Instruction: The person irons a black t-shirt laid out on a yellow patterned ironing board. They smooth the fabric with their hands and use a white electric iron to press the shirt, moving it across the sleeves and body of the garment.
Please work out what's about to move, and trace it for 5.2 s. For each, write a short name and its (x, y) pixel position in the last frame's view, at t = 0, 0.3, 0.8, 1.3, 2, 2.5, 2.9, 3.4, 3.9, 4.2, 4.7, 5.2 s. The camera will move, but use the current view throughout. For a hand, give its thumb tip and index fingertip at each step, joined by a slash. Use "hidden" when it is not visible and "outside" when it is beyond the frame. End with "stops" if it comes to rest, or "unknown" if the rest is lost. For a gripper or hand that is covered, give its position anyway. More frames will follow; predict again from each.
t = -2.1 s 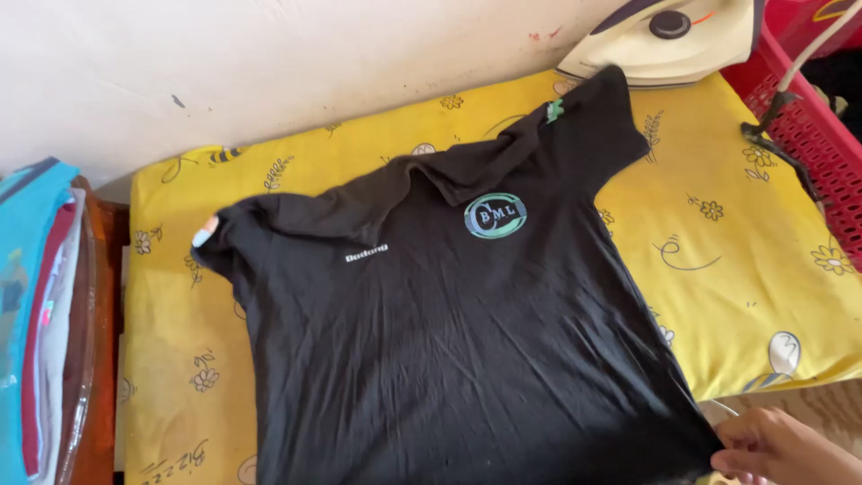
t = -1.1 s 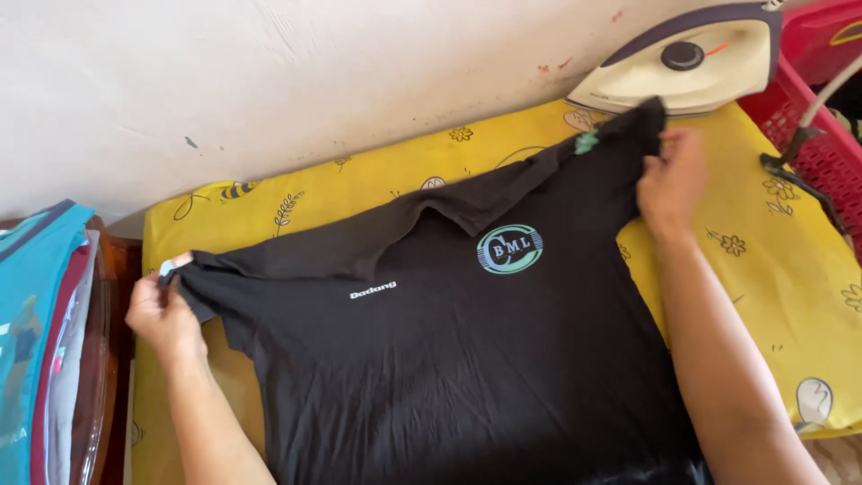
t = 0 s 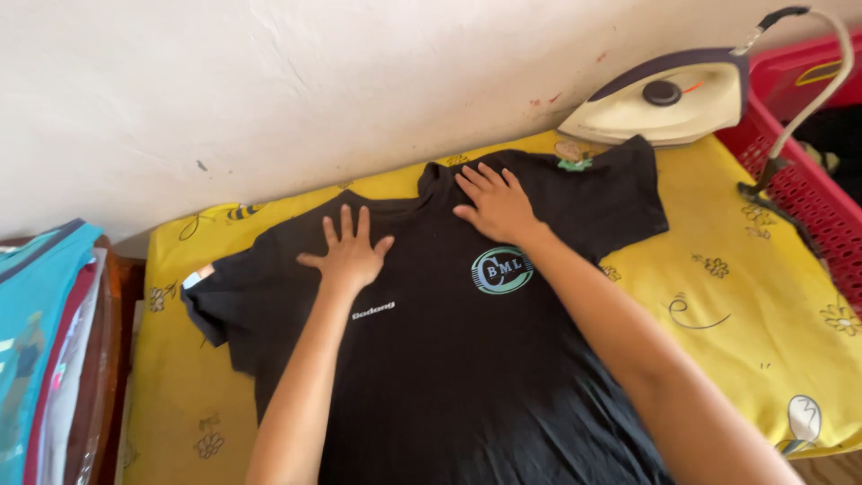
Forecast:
black t-shirt: (458, 364) (461, 364) (456, 364) (455, 370) (462, 367) (456, 369) (471, 364) (475, 358) (469, 344) (460, 344) (464, 349) (455, 356)
left hand: (390, 238)/(365, 211) (430, 188)/(415, 195) (448, 164)/(444, 160) (487, 170)/(494, 152) (604, 236)/(622, 233) (434, 206)/(397, 182) (355, 193)/(337, 197) (294, 188)/(278, 204) (225, 262)/(212, 261) (231, 305)/(173, 298) (186, 288)/(150, 273) (241, 345)/(192, 336)
right hand: (455, 209)/(456, 180) (595, 144)/(594, 140) (652, 167)/(672, 166) (652, 182)/(692, 160) (577, 350)/(599, 295) (482, 242)/(475, 214) (451, 173)/(453, 152) (412, 194)/(411, 195) (335, 187)/(344, 179) (307, 229)/(312, 224) (282, 259)/(278, 228) (296, 365)/(294, 352)

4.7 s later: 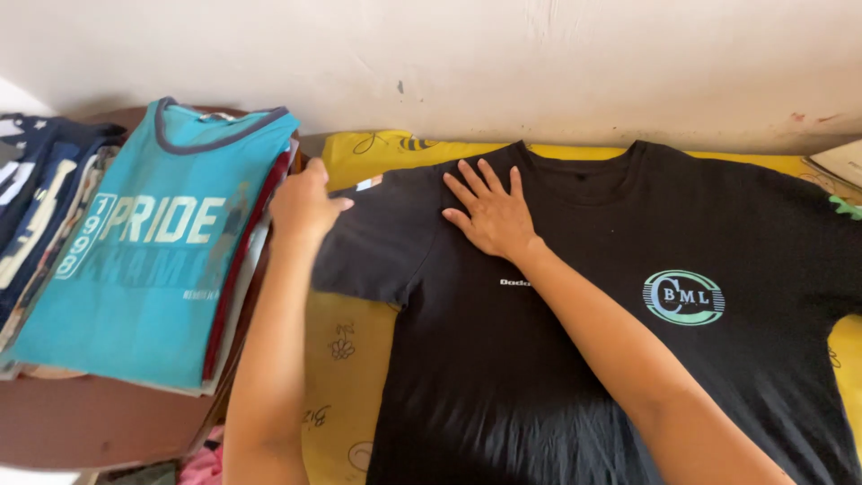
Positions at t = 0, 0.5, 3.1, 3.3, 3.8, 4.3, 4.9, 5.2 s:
black t-shirt: (593, 366) (595, 378) (618, 394) (618, 394) (594, 379) (579, 374) (593, 372) (587, 373)
left hand: (348, 207)/(324, 183) (390, 281)/(348, 256) (488, 415)/(480, 382) (746, 437)/(766, 393) (846, 406)/(838, 334) (743, 202)/(732, 179) (659, 144)/(646, 133) (645, 144)/(641, 135)
right hand: (444, 210)/(446, 178) (433, 320)/(434, 306) outside outside outside outside (719, 204)/(728, 197) (734, 170)/(748, 155)

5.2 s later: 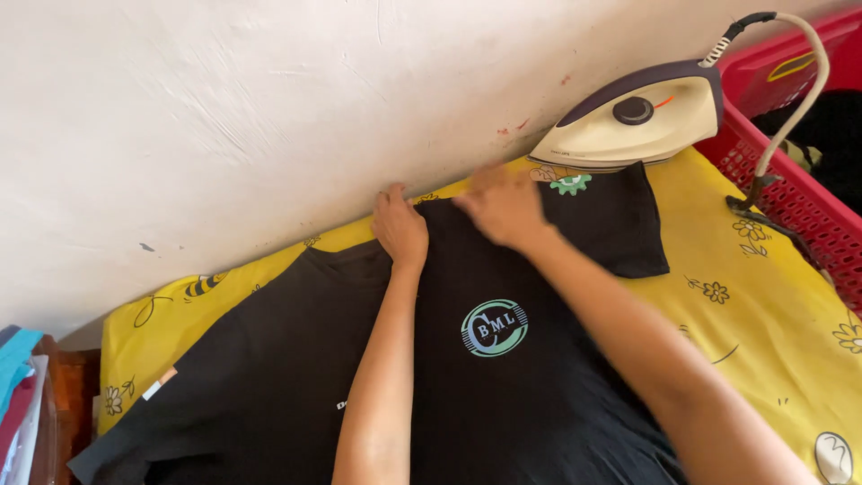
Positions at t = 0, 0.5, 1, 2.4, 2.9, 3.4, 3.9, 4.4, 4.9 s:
white and purple electric iron: (632, 120) (643, 140) (494, 255) (465, 239) (466, 225) (408, 245) (379, 324) (335, 281) (345, 269)
left hand: (405, 195)/(401, 187) (362, 238)/(350, 222) (295, 261)/(283, 269) (308, 255)/(289, 261) (299, 250)/(290, 263) (302, 252)/(294, 262) (224, 309)/(217, 323) (221, 313)/(212, 322) (217, 312)/(212, 326)
right hand: (473, 194)/(480, 175) (627, 119)/(636, 93) (445, 231)/(469, 209) (417, 219)/(440, 196) (408, 220)/(439, 190) (362, 241)/(378, 210) (340, 338)/(352, 293) (278, 280)/(306, 247) (288, 259)/(317, 235)

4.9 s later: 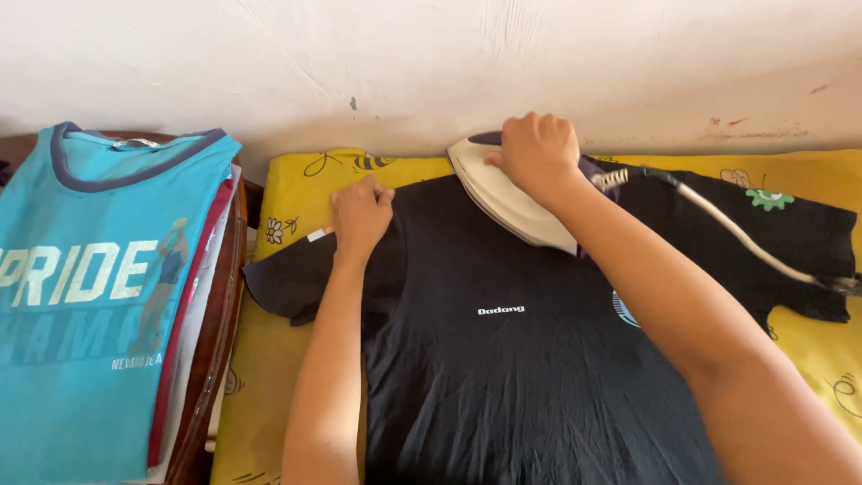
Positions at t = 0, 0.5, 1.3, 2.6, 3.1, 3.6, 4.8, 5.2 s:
white and purple electric iron: (523, 195) (514, 214) (478, 231) (537, 251) (509, 291) (561, 373) (429, 399) (604, 447)
left hand: (390, 191)/(382, 202) (391, 191)/(383, 202) (376, 190)/(367, 171) (441, 198)/(423, 174) (380, 261)/(369, 257) (357, 332)/(337, 338) (293, 346)/(264, 337) outside
right hand: (488, 164)/(522, 151) (499, 165)/(515, 164) (451, 196)/(472, 183) (516, 214)/(542, 194) (491, 253)/(504, 245) (534, 342)/(547, 313) (382, 394)/(399, 360) (576, 443)/(601, 405)

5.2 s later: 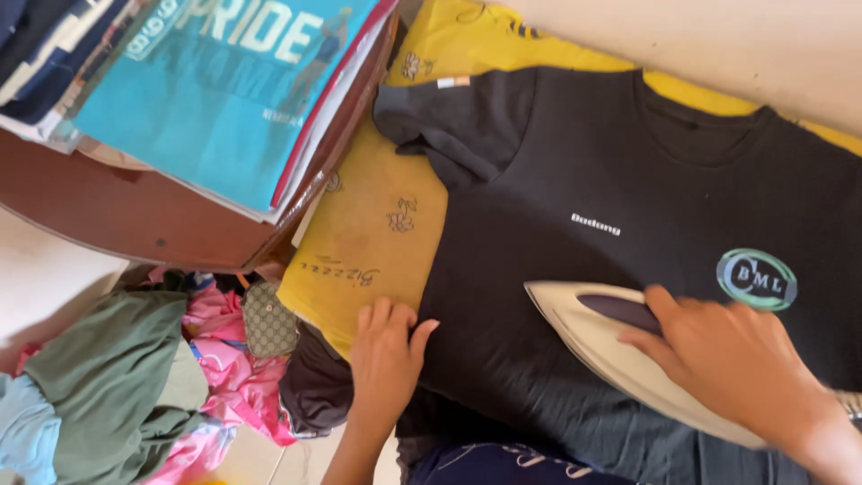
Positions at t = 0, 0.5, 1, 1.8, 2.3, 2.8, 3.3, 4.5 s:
white and purple electric iron: (646, 353) (488, 297) (459, 299) (680, 225) (807, 327) (792, 159) (750, 122) (838, 477)
left hand: (434, 320)/(410, 330) (411, 335)/(382, 307) (398, 312)/(349, 287) (507, 266)/(482, 214) (505, 266)/(483, 214) (504, 268)/(483, 214) (502, 269)/(481, 215) (497, 267)/(476, 213)
right hand: (622, 337)/(661, 321) (443, 272)/(470, 247) (422, 310)/(417, 308) (659, 200)/(693, 178) (807, 290)/(858, 286) (767, 129)/(807, 104) (730, 86)/(778, 70) (832, 429)/outside

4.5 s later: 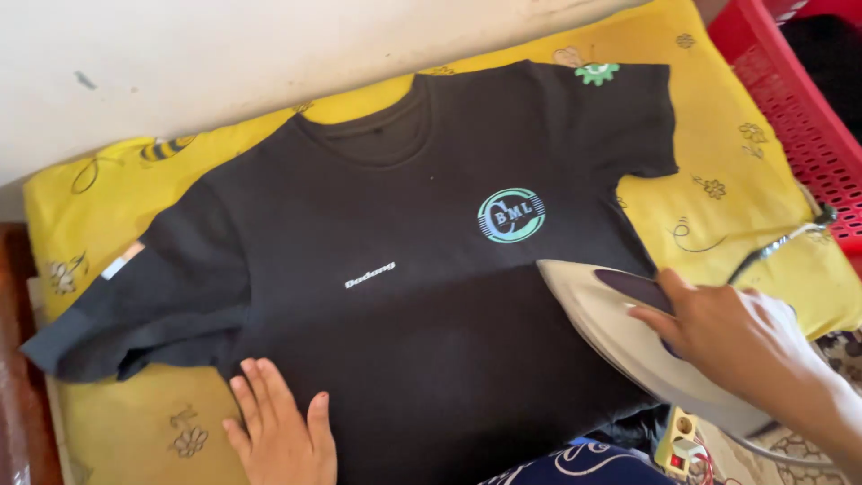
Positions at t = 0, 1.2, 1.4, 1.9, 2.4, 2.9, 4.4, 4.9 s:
black t-shirt: (461, 323) (461, 323) (461, 323) (461, 323) (461, 323) (461, 323) (426, 198) (421, 192)
white and purple electric iron: (660, 337) (731, 371) (678, 278) (557, 229) (660, 278) (679, 269) (770, 168) (770, 168)
left hand: (320, 395)/(260, 363) (321, 395)/(261, 363) (321, 393)/(259, 361) (267, 440)/(251, 456) (255, 446)/(239, 474) (249, 444)/(233, 469) (108, 106)/(81, 95) (176, 154)/(130, 124)
right hand: (632, 306)/(675, 296) (709, 319)/(690, 274) (655, 225)/(639, 197) (502, 243)/(504, 198) (606, 313)/(640, 280) (630, 295)/(650, 256) outside (554, 30)/outside

